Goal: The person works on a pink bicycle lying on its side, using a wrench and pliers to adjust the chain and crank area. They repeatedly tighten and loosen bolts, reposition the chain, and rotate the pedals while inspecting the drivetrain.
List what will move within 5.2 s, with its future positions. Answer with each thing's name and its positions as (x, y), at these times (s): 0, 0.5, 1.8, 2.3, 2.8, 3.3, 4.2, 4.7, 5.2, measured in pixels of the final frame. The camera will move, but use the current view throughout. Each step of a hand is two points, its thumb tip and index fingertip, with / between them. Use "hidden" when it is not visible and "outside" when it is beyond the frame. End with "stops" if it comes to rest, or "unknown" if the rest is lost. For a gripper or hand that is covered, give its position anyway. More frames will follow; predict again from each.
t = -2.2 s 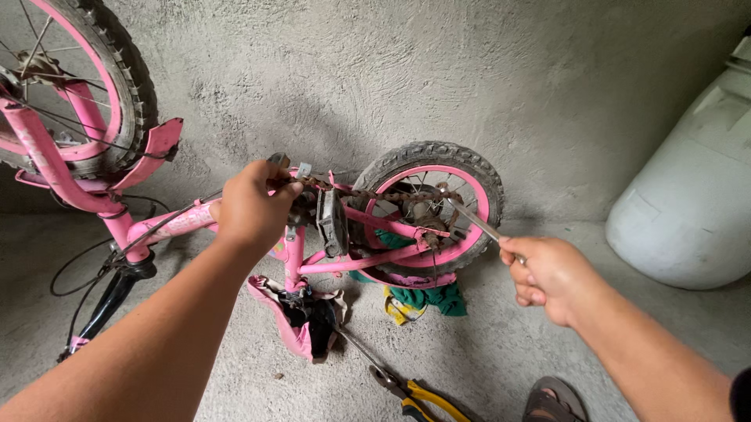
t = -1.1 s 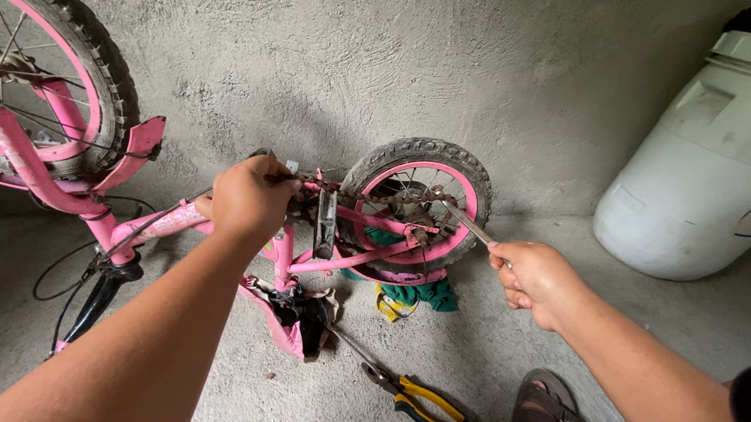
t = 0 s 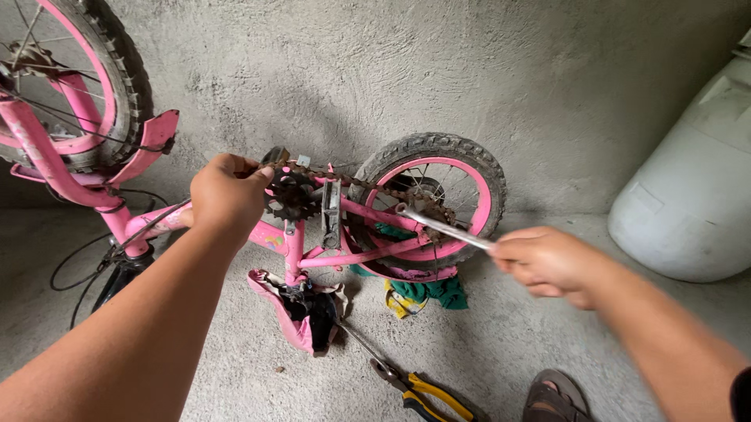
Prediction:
silver offset ring wrench: (458, 233) (476, 262) (461, 244) (463, 246) (461, 245) (451, 227) (379, 234) (367, 230) (377, 220)
rusty bicycle chain: (340, 179) (345, 183) (343, 201) (343, 205) (342, 205) (347, 184) (342, 187) stops
left hand: (268, 175)/(258, 179) (274, 171)/(259, 176) (267, 182)/(257, 185) (265, 200)/(261, 201) (278, 192)/(266, 190) (281, 160)/(278, 164) (274, 165)/(274, 166) (276, 170)/(274, 172) (272, 172)/(272, 174)
right hand: (495, 250)/(509, 271) (482, 282)/(481, 294) (471, 277)/(473, 291) (467, 287)/(471, 304) (465, 280)/(468, 297) (456, 274)/(458, 296) (400, 272)/(410, 287) (388, 268)/(399, 284) (390, 253)/(398, 264)

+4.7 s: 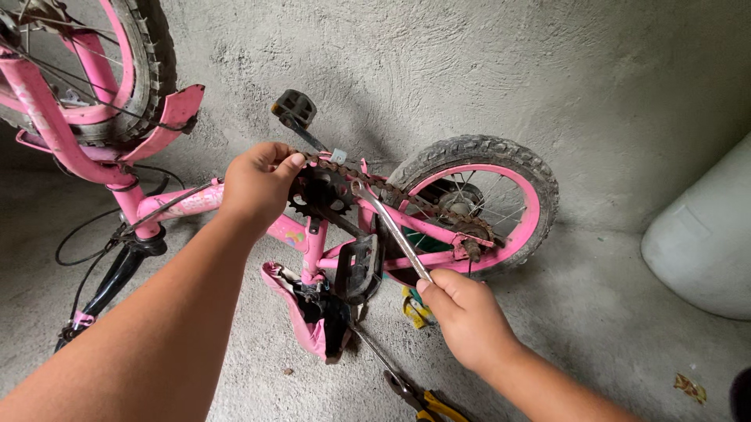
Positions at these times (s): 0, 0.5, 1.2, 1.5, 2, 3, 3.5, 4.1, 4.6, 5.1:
silver offset ring wrench: (400, 238) (413, 228) (407, 226) (395, 185) (416, 187) (409, 188) (413, 184) (408, 188) (400, 175) (387, 215)
rusty bicycle chain: (371, 182) (373, 185) (371, 187) (363, 204) (346, 209) (351, 209) (357, 212) (361, 220) stops
left hand: (301, 157)/(298, 159) (297, 159)/(296, 160) (304, 154)/(304, 157) (298, 191)/(291, 189) (299, 187)/(295, 192) (302, 192)/(296, 197) (302, 194)/(296, 199) (310, 198)/(303, 202) (391, 169)/(380, 203) (386, 190)/(400, 201)
right hand: (421, 285)/(431, 303) (425, 268)/(432, 281) (420, 260)/(426, 281) (422, 233)/(423, 256) (434, 198)/(450, 194) (445, 219)/(463, 222) (448, 211)/(470, 217) (442, 211)/(461, 226) (435, 189)/(450, 198) (401, 233)/(411, 245)

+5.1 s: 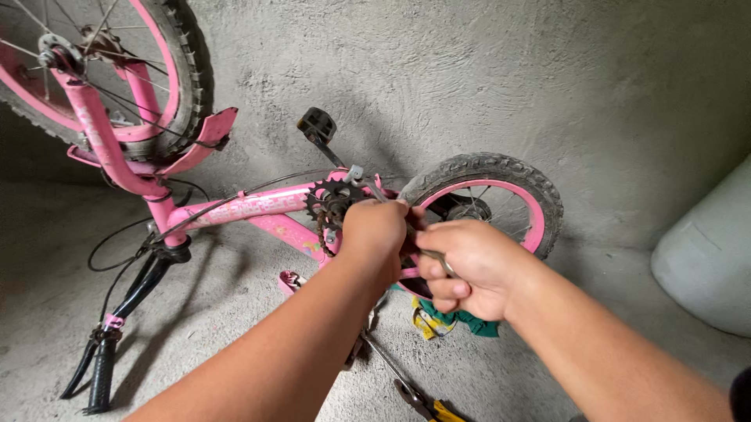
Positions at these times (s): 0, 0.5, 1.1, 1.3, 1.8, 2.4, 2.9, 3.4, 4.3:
silver offset ring wrench: (405, 223) (366, 241) (348, 241) (349, 240) (348, 239) (351, 239) (391, 216) (404, 214) (420, 332)
left hand: (404, 202)/(416, 212) (381, 215)/(392, 224) (348, 233)/(354, 261) (351, 240)/(347, 269) (352, 239)/(342, 264) (335, 187)/(329, 185) (324, 190)/(322, 183) (325, 195)/(318, 179) (347, 380)/(338, 397)
right hand: (418, 238)/(427, 248) (377, 275)/(370, 278) (334, 313)/(330, 336) (336, 314)/(334, 338) (330, 290)/(324, 308) (340, 314)/(332, 319) (422, 248)/(419, 266) (426, 236)/(428, 253) (431, 357)/(434, 357)

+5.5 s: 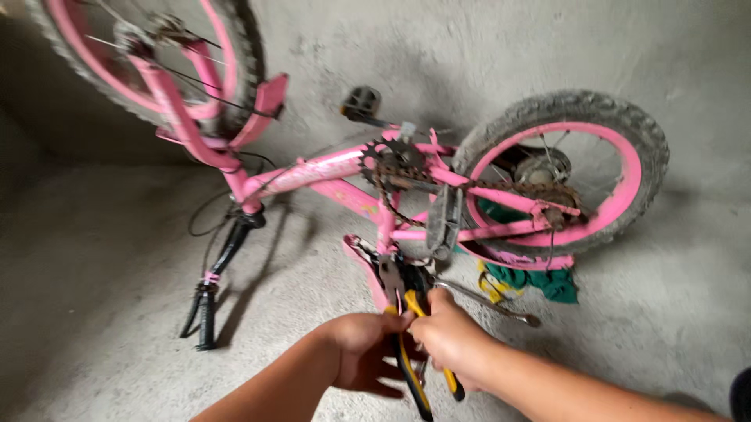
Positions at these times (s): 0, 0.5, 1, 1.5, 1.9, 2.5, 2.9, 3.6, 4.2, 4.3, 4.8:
pink children's bicycle: (381, 188) (381, 188) (386, 164) (395, 165) (401, 172) (380, 184) (382, 181) (366, 183) stops
yellow and black pliers: (408, 319) (360, 209) (464, 158) (459, 170) (457, 173) (401, 236) (443, 217) (514, 145) (459, 203) (455, 197) (447, 194)
left hand: (415, 315)/(427, 346) (361, 220)/(380, 252) (273, 188)/(230, 172) (369, 173)/(354, 158) (408, 128)/(409, 127) (382, 133)/(378, 144) (369, 152)/(367, 150) (420, 135)/(405, 134) (460, 190)/(453, 202) (453, 190)/(447, 208) (441, 183)/(443, 207)
right hand: (414, 326)/(415, 310) (388, 232)/(386, 209) (472, 157)/(504, 181) (483, 171)/(500, 187) (476, 189)/(481, 200) (422, 253)/(434, 253) (464, 227)/(466, 219) (534, 159)/(541, 168) (484, 220)/(484, 223) (478, 216)/(483, 222) (471, 214)/(472, 215)

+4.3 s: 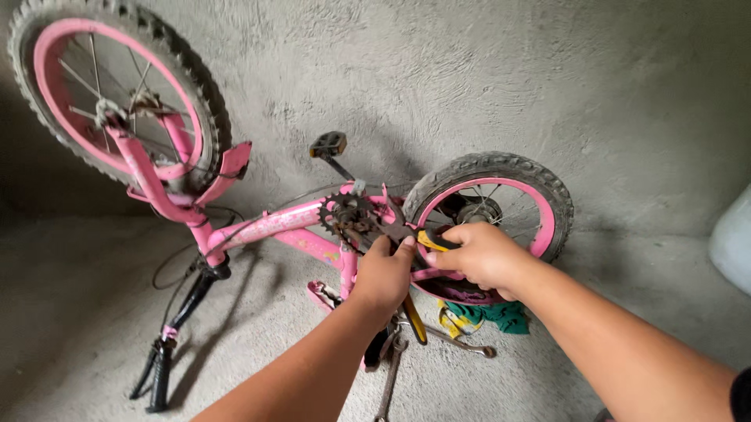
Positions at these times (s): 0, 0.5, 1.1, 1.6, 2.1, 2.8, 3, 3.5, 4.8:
yellow and black pliers: (411, 244) (405, 242) (401, 251) (412, 235) (406, 231) (406, 224) (409, 214) (412, 218) (411, 210)
left hand: (410, 238)/(407, 252) (402, 233)/(404, 252) (388, 235)/(401, 245) (391, 221)/(412, 224) (383, 215)/(407, 215) (423, 198)/(420, 212) (427, 185)/(441, 204) (433, 191)/(440, 210) (425, 183)/(429, 202)
right hand: (429, 258)/(434, 264) (424, 257)/(426, 258) (426, 267)/(414, 259) (435, 248)/(426, 239) (423, 227)/(410, 230) (419, 230)/(417, 260) (425, 212)/(420, 246) (447, 251)/(442, 250) (438, 224)/(429, 234)

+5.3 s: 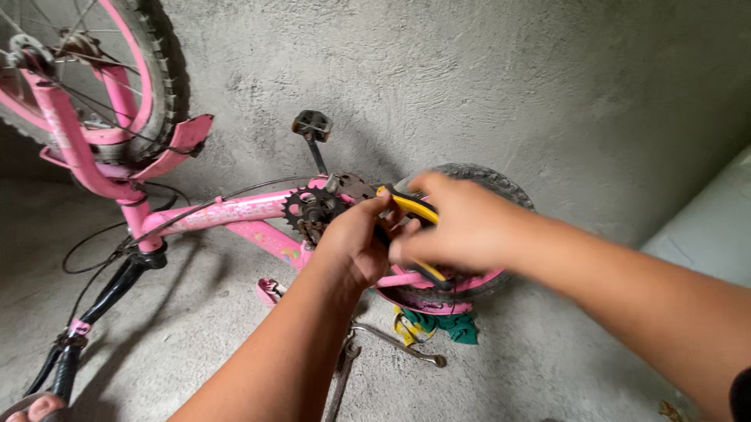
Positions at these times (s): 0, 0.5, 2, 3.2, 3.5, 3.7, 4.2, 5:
yellow and black pliers: (387, 206) (390, 193) (405, 179) (398, 194) (397, 195) (397, 192) (400, 176) (408, 204)
left hand: (382, 191)/(402, 198) (382, 179)/(405, 183) (405, 189)/(421, 199) (396, 179)/(414, 178) (397, 177)/(418, 178) (398, 171)/(419, 176) (425, 159)/(432, 167) (421, 181)/(434, 207)
right hand: (407, 257)/(415, 207) (435, 233)/(424, 183) (450, 206)/(419, 179) (456, 237)/(405, 200) (439, 229)/(406, 199) (437, 223)/(420, 195) (460, 204)/(425, 177) (460, 235)/(434, 197)

